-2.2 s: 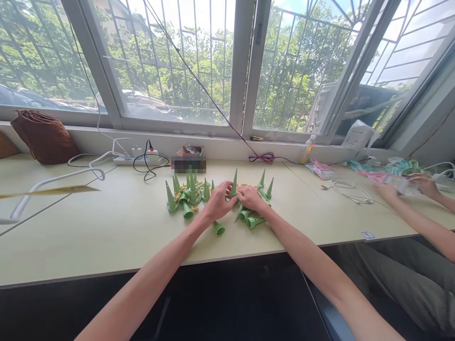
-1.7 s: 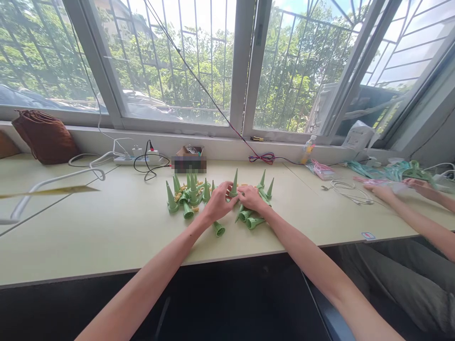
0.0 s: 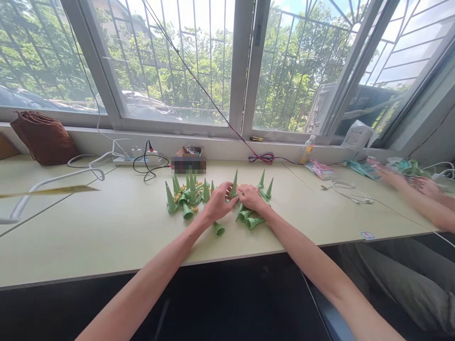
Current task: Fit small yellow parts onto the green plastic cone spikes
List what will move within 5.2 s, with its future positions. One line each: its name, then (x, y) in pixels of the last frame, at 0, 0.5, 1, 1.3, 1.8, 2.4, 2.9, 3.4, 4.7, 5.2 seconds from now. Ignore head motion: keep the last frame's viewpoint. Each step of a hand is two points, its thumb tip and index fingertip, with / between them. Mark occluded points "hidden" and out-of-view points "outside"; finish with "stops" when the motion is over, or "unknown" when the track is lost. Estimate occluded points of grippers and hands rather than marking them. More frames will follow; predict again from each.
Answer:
right hand: (236, 191)/(234, 195) (236, 189)/(235, 194) (237, 187)/(236, 194) (245, 185)/(240, 182) (244, 190)/(237, 187) (236, 194)/(233, 192) (242, 191)/(233, 189) (239, 193)/(229, 193) (239, 194)/(235, 197) (236, 196)/(234, 198)

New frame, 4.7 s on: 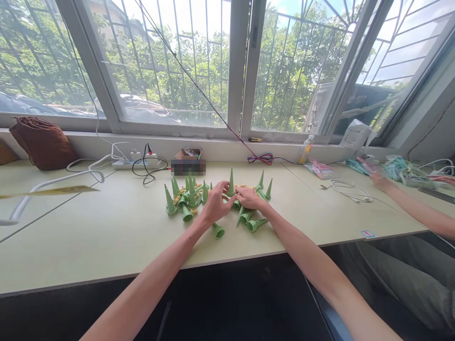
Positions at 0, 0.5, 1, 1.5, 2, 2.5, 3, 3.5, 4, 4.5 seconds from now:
right hand: (239, 195)/(234, 198) (236, 197)/(233, 199) (238, 180)/(238, 183) (240, 179)/(238, 178) (243, 176)/(241, 178) (237, 194)/(234, 196) (231, 202)/(235, 203) (231, 204)/(235, 205) (230, 203)/(233, 206) (234, 214)/(233, 206)

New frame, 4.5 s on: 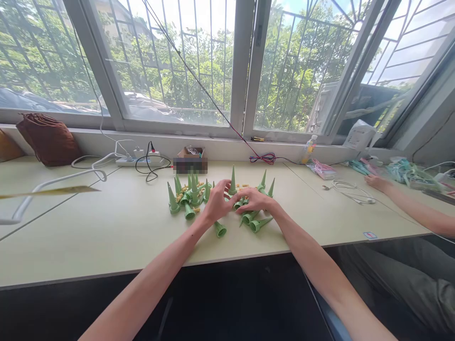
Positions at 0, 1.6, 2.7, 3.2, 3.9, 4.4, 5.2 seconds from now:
left hand: (237, 195)/(234, 184) (239, 194)/(234, 185) (239, 193)/(235, 186) (237, 193)/(233, 185) (236, 193)/(233, 185) (234, 186)/(231, 176) (236, 184)/(234, 178)
right hand: (236, 213)/(235, 205) (238, 204)/(239, 203) (239, 183)/(240, 184) (239, 185)/(240, 187) (238, 185)/(242, 192) (235, 178)/(242, 186) (238, 183)/(235, 183)

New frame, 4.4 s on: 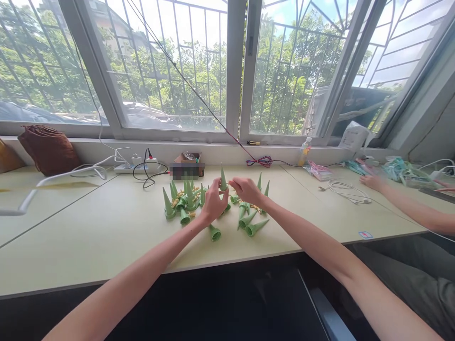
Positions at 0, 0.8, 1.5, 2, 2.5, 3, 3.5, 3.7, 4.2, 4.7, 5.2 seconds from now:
green plastic cone spike: (223, 181) (227, 182) (229, 183) (230, 184) (228, 186) (228, 185) (231, 186) (231, 186) (232, 186) (231, 185) (223, 182)
left hand: (229, 190)/(227, 181) (232, 188)/(230, 182) (233, 190)/(231, 183) (236, 193)/(232, 183) (234, 192)/(230, 190) (236, 192)/(229, 191) (235, 194)/(231, 192) (235, 194)/(232, 192) (237, 195)/(234, 193) (236, 191)/(233, 192) (230, 184)/(226, 188)
right hand: (231, 182)/(238, 190) (234, 187)/(231, 187) (234, 188)/(236, 193) (235, 187)/(236, 195) (233, 187)/(234, 195) (233, 186)/(234, 194) (235, 185)/(235, 195) (235, 184)/(237, 196) (235, 182)/(238, 198) (238, 182)/(239, 200) (234, 183)/(233, 194)

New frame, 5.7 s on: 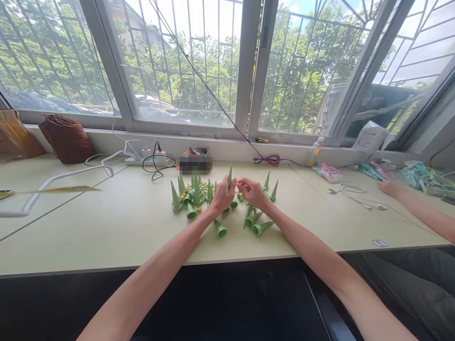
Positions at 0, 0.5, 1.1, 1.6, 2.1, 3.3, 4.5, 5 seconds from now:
green plastic cone spike: (230, 178) (230, 175) (232, 176) (233, 175) (230, 176) (231, 179) (239, 179) (236, 177)
left hand: (236, 179)/(232, 186) (230, 174)/(234, 186) (233, 177)/(236, 186) (235, 177)/(237, 186) (230, 174)/(235, 183) (230, 174)/(236, 185) (243, 184)/(243, 187) (238, 180)/(242, 185)
right hand: (238, 185)/(236, 186) (236, 187)/(234, 189) (238, 188)/(239, 194) (238, 187)/(240, 194) (235, 189)/(233, 186) (237, 190)/(233, 188) (242, 183)/(243, 193) (238, 186)/(241, 194)

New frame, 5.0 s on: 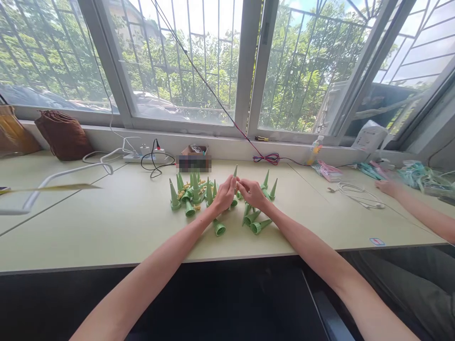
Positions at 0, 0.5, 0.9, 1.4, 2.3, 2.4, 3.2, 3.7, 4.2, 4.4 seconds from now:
right hand: (237, 184)/(240, 192) (236, 186)/(240, 194) (236, 185)/(239, 194) (237, 182)/(239, 192) (246, 185)/(242, 186) stops

